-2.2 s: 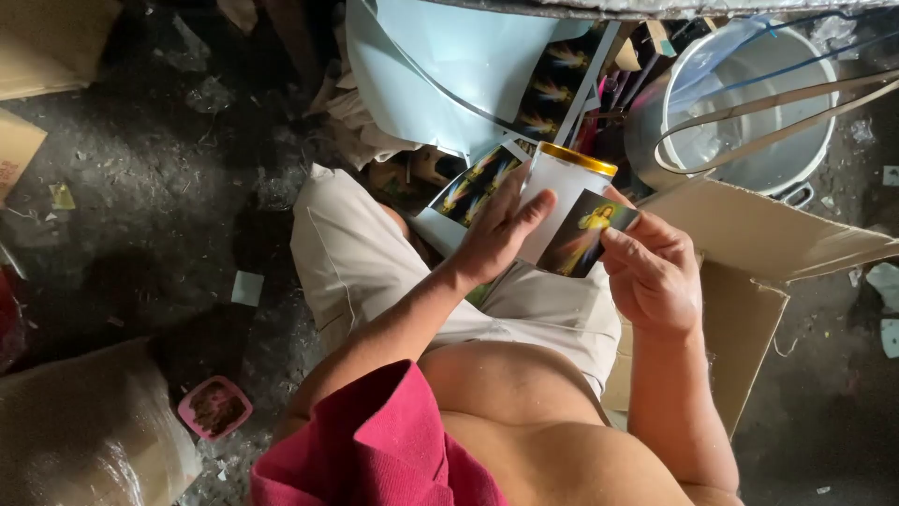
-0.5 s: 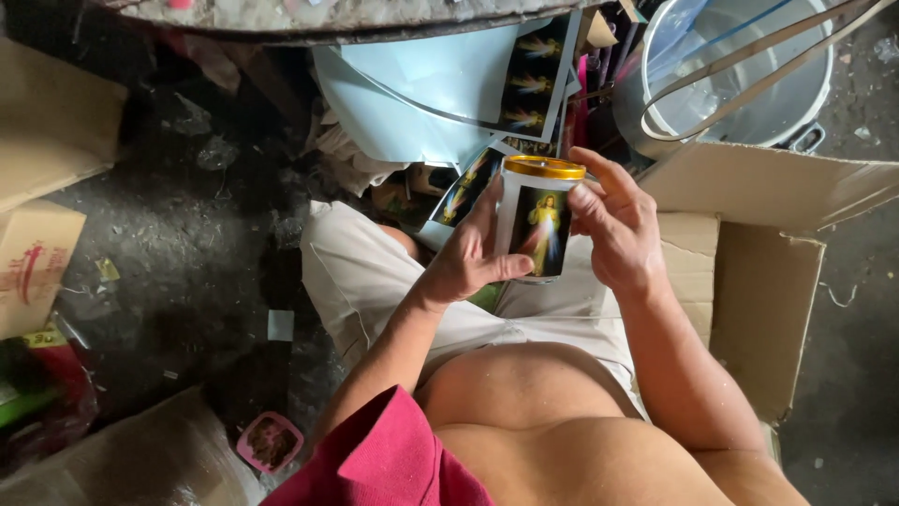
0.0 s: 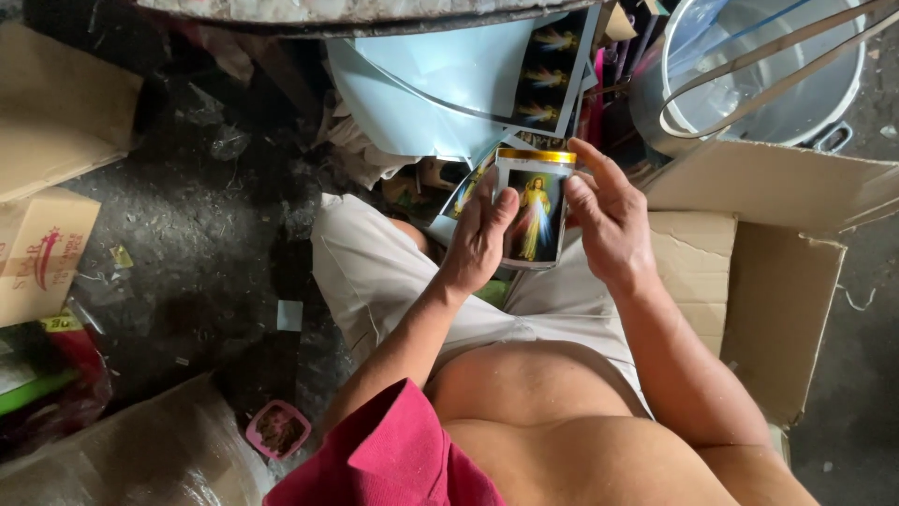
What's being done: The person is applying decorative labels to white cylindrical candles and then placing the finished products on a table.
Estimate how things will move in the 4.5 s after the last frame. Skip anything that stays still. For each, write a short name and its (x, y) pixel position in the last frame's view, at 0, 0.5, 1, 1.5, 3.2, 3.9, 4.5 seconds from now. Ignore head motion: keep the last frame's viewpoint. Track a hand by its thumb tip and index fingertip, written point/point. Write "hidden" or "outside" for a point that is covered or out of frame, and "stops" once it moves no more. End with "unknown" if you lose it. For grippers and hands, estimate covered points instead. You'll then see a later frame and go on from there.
white candle with gold rim: (531, 208) (527, 196) (542, 222) outside outside outside hidden
white candle with gold rim: hidden hidden hidden hidden outside (637, 183) (647, 270)
dark religious picture label: (534, 216) (532, 209) (542, 241) (741, 63) outside hidden hidden
left hand: (525, 186)/(520, 154) (536, 248)/(498, 154) (540, 274)/(526, 163) (409, 205)/(377, 161) (388, 212)/(360, 192) (582, 254)/(533, 111) (569, 268)/(601, 214)
right hand: (570, 182)/(573, 141) (547, 235)/(576, 138) (557, 238)/(583, 144) (826, 57)/outside outside (663, 233)/(646, 207) (686, 225)/(685, 166)

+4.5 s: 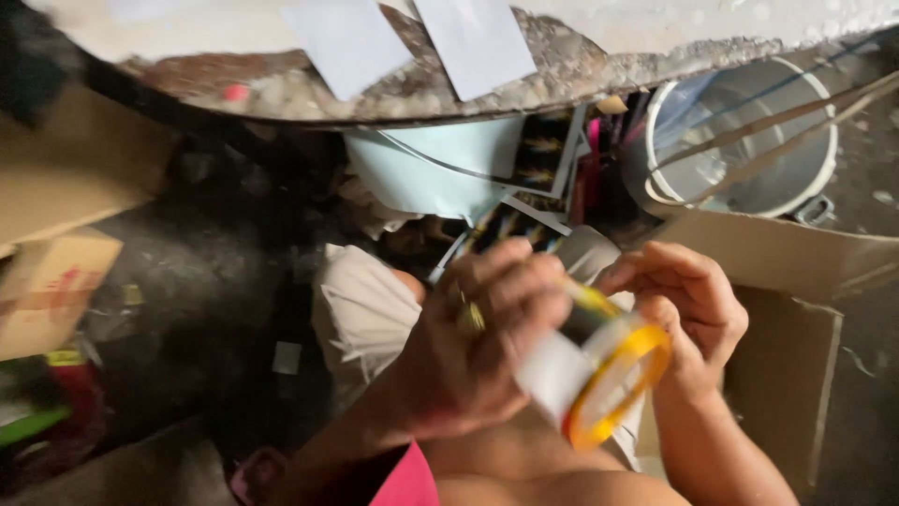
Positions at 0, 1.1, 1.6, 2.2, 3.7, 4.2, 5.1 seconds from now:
white candle with gold rim: (583, 358) (516, 252) (531, 267) (515, 266) hidden hidden hidden
left hand: (545, 339)/(568, 295) (493, 244)/(482, 218) (551, 308)/(511, 236) (547, 301)/(497, 224) (379, 293)/(355, 265) (386, 282)/(359, 257) (389, 278)/(364, 252)
right hand: (656, 301)/(655, 247) (553, 293)/(552, 223) (550, 237)/(514, 243) (515, 332)/(518, 260) (767, 153)/(784, 165) (751, 345)/(738, 372) (599, 300)/(617, 291)

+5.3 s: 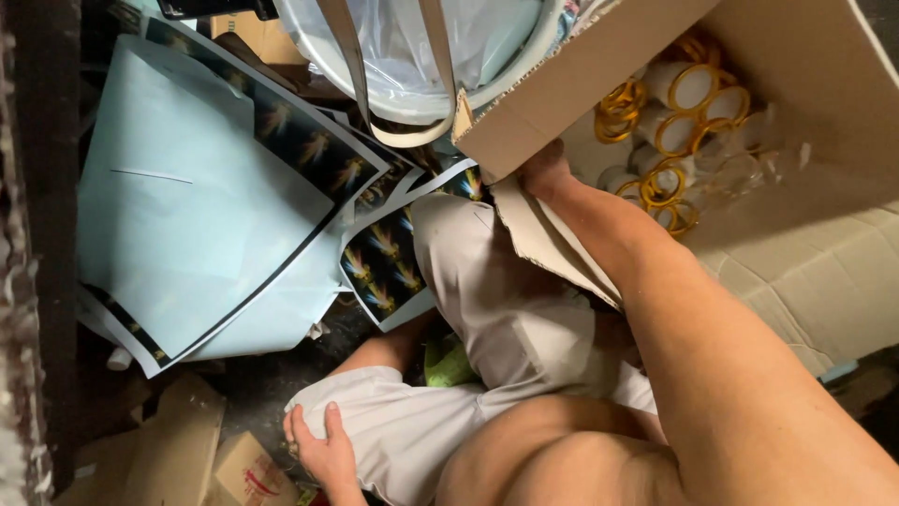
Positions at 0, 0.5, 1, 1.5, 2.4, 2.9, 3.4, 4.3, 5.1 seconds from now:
white candle with gold rim: hidden hidden (670, 172) (516, 378) outside (366, 488) (351, 468) (371, 496) (361, 494)
left hand: (330, 406)/(298, 406) (330, 402)/(299, 402) (328, 404)/(295, 404) (363, 427)/(314, 406) (394, 495)/outside (378, 488)/outside (401, 488)/(305, 459) outside/(336, 486) (414, 489)/(307, 495)
right hand: (530, 155)/(519, 133) (533, 149)/(540, 129) (721, 151)/(665, 132) (552, 444)/(541, 253) outside (399, 453)/(380, 446) (368, 494)/(342, 490) outside outside/(351, 447)

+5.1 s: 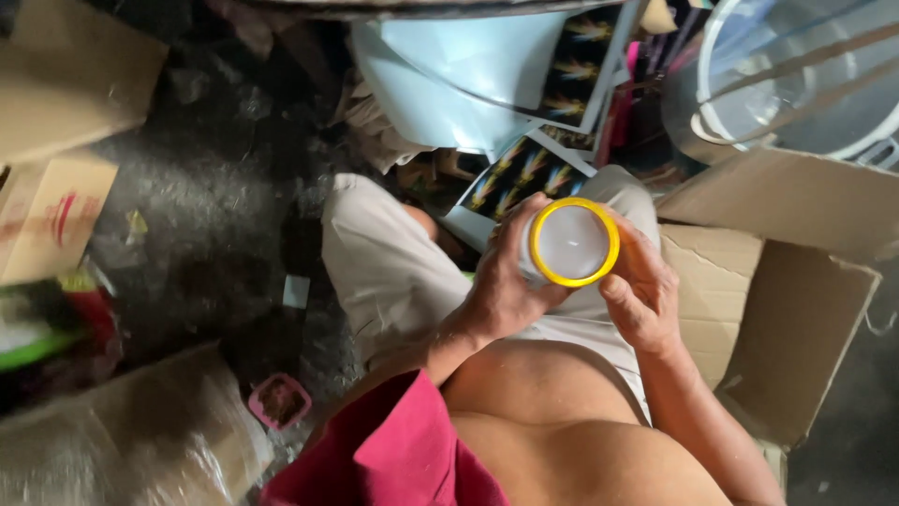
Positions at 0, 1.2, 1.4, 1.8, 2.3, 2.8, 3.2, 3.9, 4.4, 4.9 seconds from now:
white candle with gold rim: (565, 243) (641, 302) (566, 233) (483, 192) (512, 210) (556, 203) (560, 211) (550, 199) (533, 203) (530, 207)
left hand: (580, 281)/(540, 204) (643, 300)/(638, 255) (581, 249)/(538, 179) (435, 173)/(485, 152) (459, 190)/(500, 175) (540, 221)/(524, 145) (583, 243)/(565, 162) (560, 235)/(528, 152) (535, 236)/(522, 153) (527, 239)/(514, 155)
right hand: (604, 281)/(608, 208) (666, 209)/(608, 212) (571, 213)/(548, 217) (542, 259)/(555, 171) (537, 266)/(563, 172) (581, 231)/(581, 170) (620, 205)/(567, 188) (605, 236)/(548, 188) (547, 261)/(569, 200) (525, 275)/(584, 194)

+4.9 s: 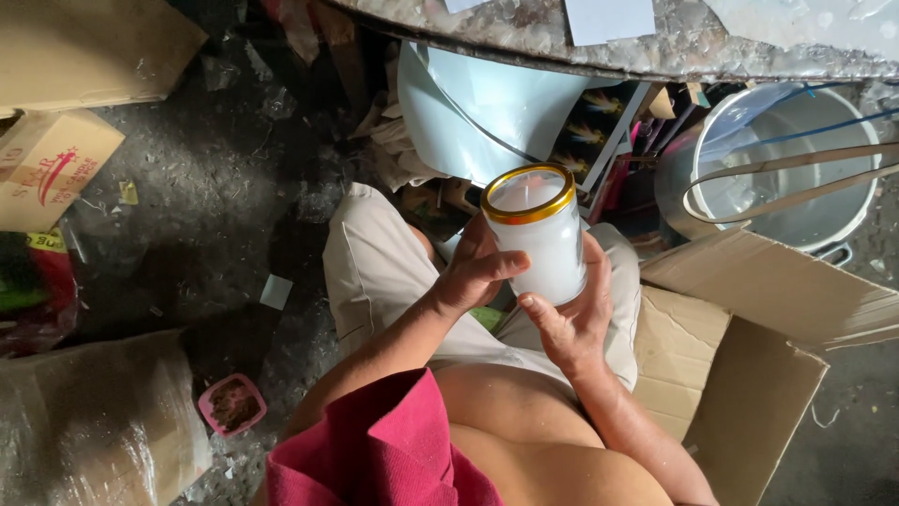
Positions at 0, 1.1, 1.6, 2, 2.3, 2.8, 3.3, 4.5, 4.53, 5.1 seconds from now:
white candle with gold rim: (537, 235) (488, 239) (376, 244) (375, 237) (363, 249) stops
dark religious picture label: (611, 18) (611, 18) (611, 18) (611, 18) (611, 18) (611, 18) outside outside outside (647, 77)
left hand: (531, 261)/(531, 186) (504, 253)/(471, 176) (398, 248)/(376, 211) (390, 246)/(355, 207) (378, 259)/(351, 213) stops
right hand: (522, 297)/(585, 233) (505, 281)/(534, 224) (491, 271)/(499, 239) (503, 263)/(511, 236) (508, 255)/(514, 238) (640, 147)/(667, 119) (574, 39)/outside (632, 30)/outside (616, 34)/outside (719, 85)/(733, 77)

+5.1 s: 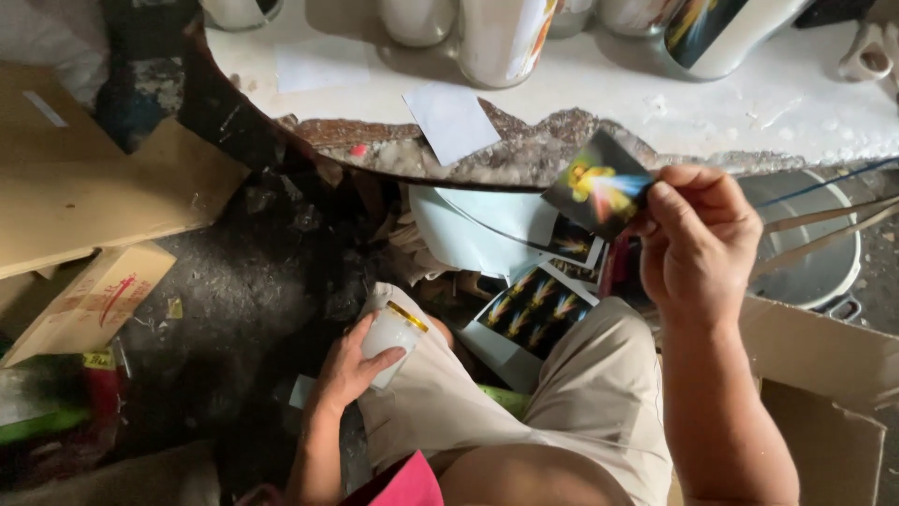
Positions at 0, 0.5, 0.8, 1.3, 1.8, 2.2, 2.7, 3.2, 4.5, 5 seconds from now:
dark religious picture label: (601, 186) (465, 292) (405, 308) (400, 353) (392, 348) (392, 344) (389, 342) (389, 341) (388, 346) (393, 351)
left hand: (401, 349)/(374, 312) (404, 354)/(391, 333) (403, 355)/(399, 347) (394, 362)/(379, 368) (380, 352)/(377, 357) (382, 340)/(380, 345) (382, 336)/(381, 343) (380, 336)/(380, 342) (384, 301)/(388, 294) (367, 334)/(360, 312)
right hand: (657, 187)/(666, 181) (499, 291)/(502, 284) (445, 314)/(449, 304) (420, 340)/(419, 336) (412, 345)/(413, 346) (411, 345)/(412, 346) (410, 344)/(413, 346) (407, 342)/(410, 346) (395, 343)/(417, 315) (405, 356)/(405, 298)

